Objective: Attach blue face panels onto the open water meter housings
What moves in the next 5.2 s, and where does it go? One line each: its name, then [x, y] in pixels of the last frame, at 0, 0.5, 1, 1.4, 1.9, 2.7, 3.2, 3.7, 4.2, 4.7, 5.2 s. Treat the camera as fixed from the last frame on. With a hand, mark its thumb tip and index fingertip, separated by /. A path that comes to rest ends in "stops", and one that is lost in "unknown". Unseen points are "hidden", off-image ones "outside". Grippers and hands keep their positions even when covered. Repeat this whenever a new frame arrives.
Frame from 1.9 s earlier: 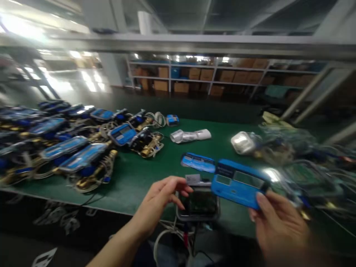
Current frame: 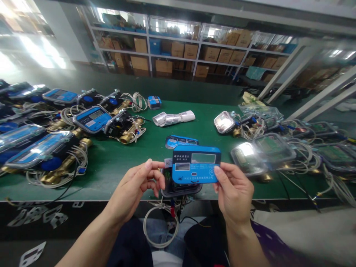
blue face panel: [196, 165] [190, 166] [190, 165] [190, 165] [190, 165] [188, 167] [191, 178] [189, 178] [193, 176] [189, 173] [188, 172]
small white barcode sticker: [169, 162] [177, 168] [177, 167] [177, 168] [177, 167] [176, 169] hidden hidden hidden [176, 176] [174, 174]
left hand: [155, 158]/[167, 168] [157, 160]/[169, 172] [157, 159]/[170, 172] [158, 160]/[170, 172] [162, 162]/[172, 173] [172, 172]/[171, 176] [170, 184]/[167, 174] [175, 186]/[170, 179] [156, 167]/[169, 180] [153, 168]/[168, 179] [153, 167]/[168, 176]
right hand: [215, 166]/[214, 165] [209, 166]/[208, 166] [208, 166]/[208, 166] [208, 166]/[208, 166] [207, 166]/[206, 167] [206, 168]/[204, 167] [210, 190]/[210, 183] [209, 188]/[208, 183] [214, 180]/[213, 176] [208, 177]/[208, 173] [207, 176]/[206, 172]

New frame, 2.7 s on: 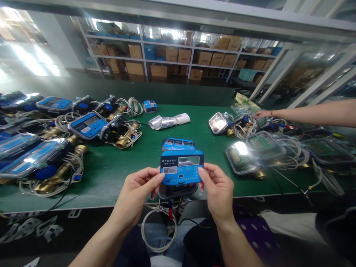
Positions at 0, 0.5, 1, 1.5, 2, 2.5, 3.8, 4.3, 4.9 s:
blue face panel: [182, 168] [185, 178] [183, 178] [186, 175] [183, 173] [182, 173] [180, 173] [185, 171] [185, 173]
small white barcode sticker: [170, 170] hidden hidden hidden [170, 176] [169, 175] [168, 175] [170, 171] [169, 181]
left hand: [166, 173]/[165, 177] [165, 185]/[162, 176] [169, 186]/[165, 181] [150, 168]/[163, 181] [147, 170]/[162, 180] [147, 169]/[162, 178] [165, 178]/[163, 184] [164, 180]/[165, 172] [168, 192]/[166, 198]
right hand: [199, 167]/[197, 167] [204, 189]/[203, 181] [203, 186]/[201, 182] [206, 178]/[206, 174] [201, 176]/[201, 172] [200, 175]/[199, 172] [198, 174]/[195, 172] [203, 178]/[202, 175] [204, 176]/[208, 164]

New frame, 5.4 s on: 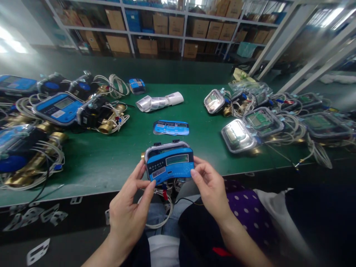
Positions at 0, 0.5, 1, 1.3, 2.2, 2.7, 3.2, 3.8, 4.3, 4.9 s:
blue face panel: [170, 165] [166, 154] [165, 154] [165, 155] [165, 156] [165, 157] [165, 157] [166, 158] [166, 159] [167, 162]
small white barcode sticker: [159, 172] [155, 158] [154, 159] [154, 160] [154, 161] [155, 160] [155, 160] [155, 162] [155, 162] [156, 166]
left hand: [156, 184]/[154, 188] [149, 167]/[147, 171] [148, 167]/[148, 170] [149, 169]/[149, 171] [150, 167]/[148, 170] [149, 168]/[145, 170] [150, 168]/[147, 170] [151, 168]/[142, 179] [157, 145]/[156, 138] [168, 169]/[150, 133]
right hand: [193, 169]/[193, 175] [187, 155]/[188, 162] [185, 156]/[186, 164] [185, 156]/[186, 163] [188, 156]/[187, 164] [188, 156]/[188, 164] [188, 156]/[188, 165] [188, 157]/[189, 166] [187, 158]/[189, 167] [181, 161]/[183, 155]

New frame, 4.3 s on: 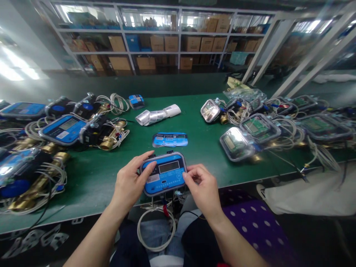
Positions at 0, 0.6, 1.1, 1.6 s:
blue face panel: [164, 174] [165, 176] [167, 173] [52, 161]
water meter housing with cable: [164, 176] [166, 178] [166, 174] [58, 163]
left hand: [155, 160]/[154, 152] [166, 184]/[147, 149] [168, 186]/[165, 152] [81, 176]/[5, 132]
right hand: [185, 171]/[187, 181] [179, 175]/[182, 168] [178, 173]/[180, 165] [190, 167]/[188, 163]

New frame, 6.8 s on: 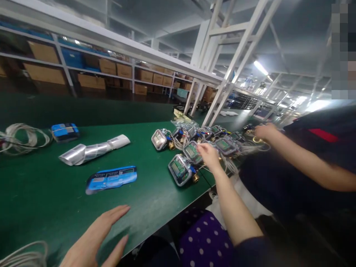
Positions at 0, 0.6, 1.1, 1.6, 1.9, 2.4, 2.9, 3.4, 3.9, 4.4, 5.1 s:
water meter housing with cable: [180, 170] [177, 177] [150, 185] [155, 193] [131, 209] [106, 218] [106, 212] [111, 223] [112, 211] stops
water meter housing with cable: [193, 152] [193, 152] [193, 152] [191, 162] [193, 165] [186, 163] stops
left hand: [125, 236]/[127, 208] [149, 223]/[147, 200] [161, 195]/[129, 174] [148, 208]/[139, 176] [118, 228]/[113, 189] [98, 239]/[82, 201] [98, 236]/[63, 194] outside [34, 228]/[31, 196] outside outside
right hand: [196, 144]/[196, 146] [172, 153]/[175, 157] [164, 167]/[166, 169] [192, 150]/[195, 155] [193, 155]/[195, 158] [182, 153]/[186, 150] [128, 180]/[121, 185] [129, 203]/[126, 191] [138, 160]/[138, 161] [134, 165]/[137, 164] [137, 165]/[137, 165]

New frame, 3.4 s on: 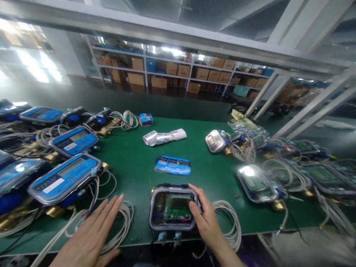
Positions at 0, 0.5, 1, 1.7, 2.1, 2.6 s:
blue face panel: [65, 178] [65, 178] [72, 188] [59, 94] [71, 131] [82, 130]
water meter housing with cable: [67, 183] [67, 183] [76, 191] [72, 109] [89, 140] [84, 133]
water meter housing with cable: [174, 208] [175, 197] stops
left hand: [117, 241]/[121, 205] [134, 184]/[135, 163] [86, 206]/[96, 165] [81, 105]/[53, 89] [109, 133]/[97, 128] [133, 134]/[132, 131]
right hand: [191, 199]/[187, 185] [196, 158]/[194, 158] [191, 161]/[191, 161] [193, 162]/[191, 161] [193, 161]/[191, 161] [188, 135]/[185, 132]

